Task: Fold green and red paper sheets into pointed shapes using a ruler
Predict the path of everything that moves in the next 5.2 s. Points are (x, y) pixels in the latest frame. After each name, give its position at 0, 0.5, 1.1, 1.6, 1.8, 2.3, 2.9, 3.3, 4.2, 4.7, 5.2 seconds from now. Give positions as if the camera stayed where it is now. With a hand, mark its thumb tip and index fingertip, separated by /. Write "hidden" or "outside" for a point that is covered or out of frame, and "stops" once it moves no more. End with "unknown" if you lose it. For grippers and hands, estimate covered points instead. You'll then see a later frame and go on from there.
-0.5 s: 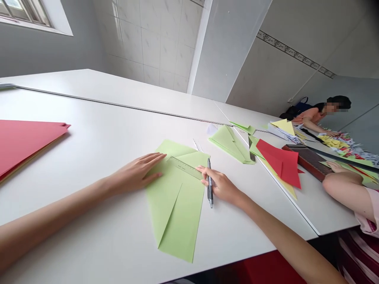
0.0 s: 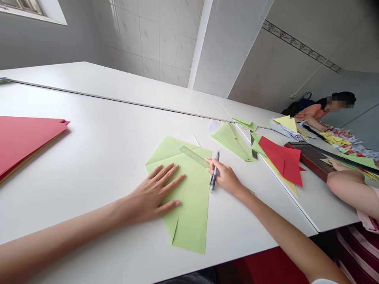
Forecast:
clear plastic ruler: (206, 164) (221, 157) (225, 157) (227, 161) (228, 160) (243, 175) (196, 203) (194, 200) (192, 184) stops
black and silver pen: (214, 173) (224, 163) (228, 162) (228, 163) (226, 164) (232, 156) (184, 179) (207, 190) (210, 194) stops
left hand: (180, 205)/(187, 177) (180, 213)/(188, 180) (180, 201)/(179, 169) (175, 187)/(179, 171) (175, 186)/(178, 171) (175, 182)/(174, 172) (173, 192)/(176, 176) (179, 171)/(178, 162) (183, 174)/(179, 156) (183, 174)/(178, 156) (182, 174)/(178, 160)
right hand: (210, 170)/(211, 172) (221, 161)/(222, 163) (227, 160)/(225, 162) (225, 160)/(224, 161) (226, 161)/(224, 163) (237, 158)/(229, 158) (185, 176)/(183, 175) (192, 193)/(195, 182) (199, 204)/(198, 188) (199, 204)/(202, 193) (202, 208)/(199, 194)

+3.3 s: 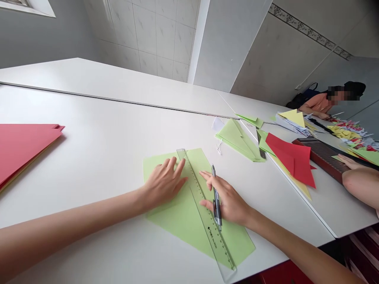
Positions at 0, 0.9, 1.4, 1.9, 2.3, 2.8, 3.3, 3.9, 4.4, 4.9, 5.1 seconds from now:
clear plastic ruler: (203, 208) (199, 191) (198, 192) (198, 193) (197, 193) (198, 193) (204, 202) (204, 203) (203, 202) (202, 204) (200, 202)
black and silver pen: (216, 198) (220, 201) (220, 202) (220, 203) (220, 202) (219, 203) (223, 206) (224, 202) (223, 201) (222, 206) (221, 207)
left hand: (185, 177)/(182, 165) (189, 180)/(184, 159) (189, 180)/(183, 160) (189, 179)/(183, 163) (189, 179)/(183, 162) (189, 179)/(183, 161) (194, 183)/(184, 163) (194, 184)/(185, 163) (193, 183)/(185, 163) stops
right hand: (201, 201)/(203, 189) (208, 212)/(206, 196) (209, 212)/(211, 201) (211, 216)/(208, 202) (210, 214)/(212, 204) (208, 217)/(204, 198) (207, 222)/(206, 199) (210, 212)/(215, 200) (208, 215)/(212, 199) (206, 216)/(207, 198) (205, 216)/(207, 198)

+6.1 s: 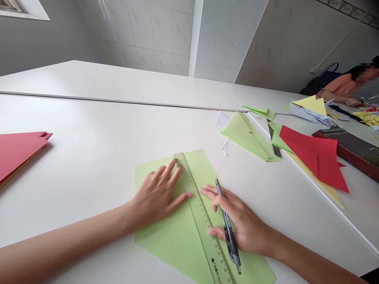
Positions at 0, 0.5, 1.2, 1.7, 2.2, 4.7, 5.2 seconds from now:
clear plastic ruler: (202, 218) (202, 218) (201, 218) (202, 217) (204, 220) (204, 207) (205, 205)
black and silver pen: (227, 225) (227, 225) (227, 224) (228, 224) (236, 209) (241, 174) (241, 174)
right hand: (209, 233)/(206, 207) (209, 233)/(205, 204) (208, 234)/(205, 204) (208, 234)/(207, 207) (221, 208)/(214, 197) (200, 204)/(188, 179) (200, 206)/(188, 180)

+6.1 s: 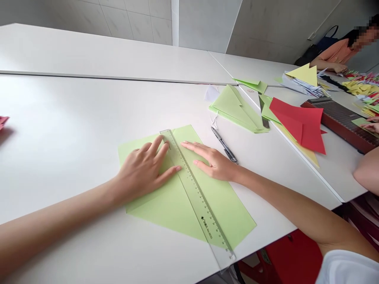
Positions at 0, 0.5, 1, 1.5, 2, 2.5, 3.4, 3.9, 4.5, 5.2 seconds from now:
right hand: (196, 162)/(179, 145) (194, 163)/(178, 146) (193, 164)/(179, 146) (191, 165)/(178, 146) (185, 170)/(177, 145) (184, 175)/(174, 148) (183, 176)/(173, 154) stops

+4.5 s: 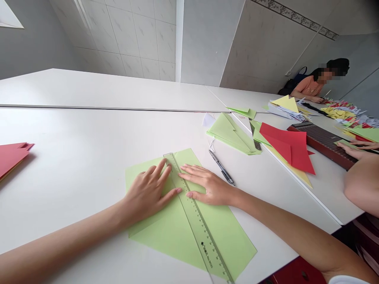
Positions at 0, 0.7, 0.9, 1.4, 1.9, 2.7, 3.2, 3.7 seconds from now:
clear plastic ruler: (194, 215) (194, 214) (194, 214) (193, 214) (192, 212) (189, 205) stops
folded red paper: (287, 147) (287, 147) (287, 147) (287, 147) (287, 147) (286, 142) (245, 133) (213, 125)
left hand: (179, 188)/(172, 169) (179, 189)/(171, 168) (179, 189)/(171, 169) (178, 189)/(171, 166) (178, 187)/(169, 164) (174, 182)/(169, 164) (173, 181)/(171, 164) (168, 181)/(171, 172)
right hand: (185, 198)/(177, 175) (185, 197)/(177, 175) (185, 198)/(178, 175) (185, 196)/(177, 175) (191, 178)/(184, 161) (271, 143)/(277, 141) unknown

